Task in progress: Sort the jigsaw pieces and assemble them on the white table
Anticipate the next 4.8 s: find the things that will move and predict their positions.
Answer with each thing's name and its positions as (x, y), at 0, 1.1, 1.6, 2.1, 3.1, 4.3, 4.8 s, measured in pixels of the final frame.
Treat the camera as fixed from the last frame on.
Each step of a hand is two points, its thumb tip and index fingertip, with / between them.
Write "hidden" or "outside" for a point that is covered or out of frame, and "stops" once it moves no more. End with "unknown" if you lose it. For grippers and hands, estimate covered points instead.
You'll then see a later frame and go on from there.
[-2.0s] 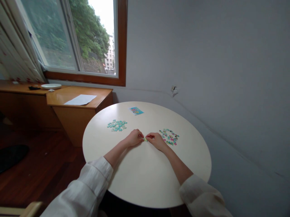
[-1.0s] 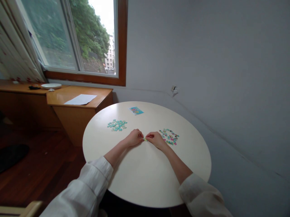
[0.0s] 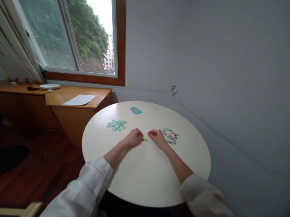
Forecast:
right hand: (148, 134)/(147, 134) (151, 131)/(151, 132) (151, 131)/(151, 132) (160, 128)/(159, 127) (171, 132)/(166, 131) (165, 133)/(161, 132) (161, 133)/(162, 132)

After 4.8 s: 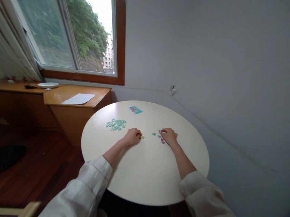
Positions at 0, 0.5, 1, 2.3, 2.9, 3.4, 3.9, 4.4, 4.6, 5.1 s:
pale teal jigsaw piece: (160, 131) (160, 131) (160, 131) (146, 134) (145, 135) (144, 134) (141, 133) (139, 135) stops
left hand: (138, 135)/(142, 137) (138, 135)/(141, 137) (138, 135)/(141, 137) (144, 135)/(145, 134) (144, 136)/(146, 136) (144, 136)/(145, 135) (139, 133)/(140, 133) (138, 136)/(137, 136) stops
right hand: (160, 132)/(161, 132) (160, 132)/(161, 131) (160, 132)/(160, 130) (147, 135)/(147, 133) (146, 136)/(145, 133) (145, 137)/(144, 133) (147, 136)/(146, 133) (145, 138)/(143, 137) stops

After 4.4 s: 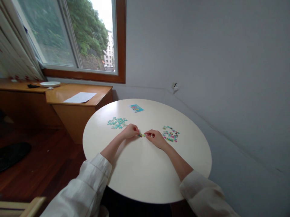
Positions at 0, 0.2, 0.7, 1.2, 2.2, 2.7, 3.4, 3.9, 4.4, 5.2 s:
left hand: (139, 134)/(138, 134) (139, 134)/(138, 135) (139, 135)/(138, 136) (139, 136)/(138, 137) (139, 137)/(138, 138) (139, 137)/(138, 138) (141, 139)/(137, 137) (140, 141)/(139, 135) stops

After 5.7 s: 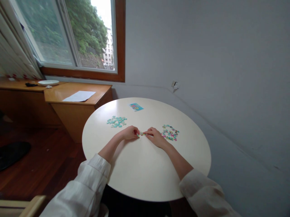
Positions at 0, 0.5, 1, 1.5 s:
left hand: (137, 137)/(139, 137) (136, 134)/(139, 134) (136, 131)/(139, 133) (133, 123)/(137, 124)
right hand: (146, 135)/(143, 133) (162, 126)/(159, 125) (173, 127)/(169, 127) (166, 133)/(167, 133)

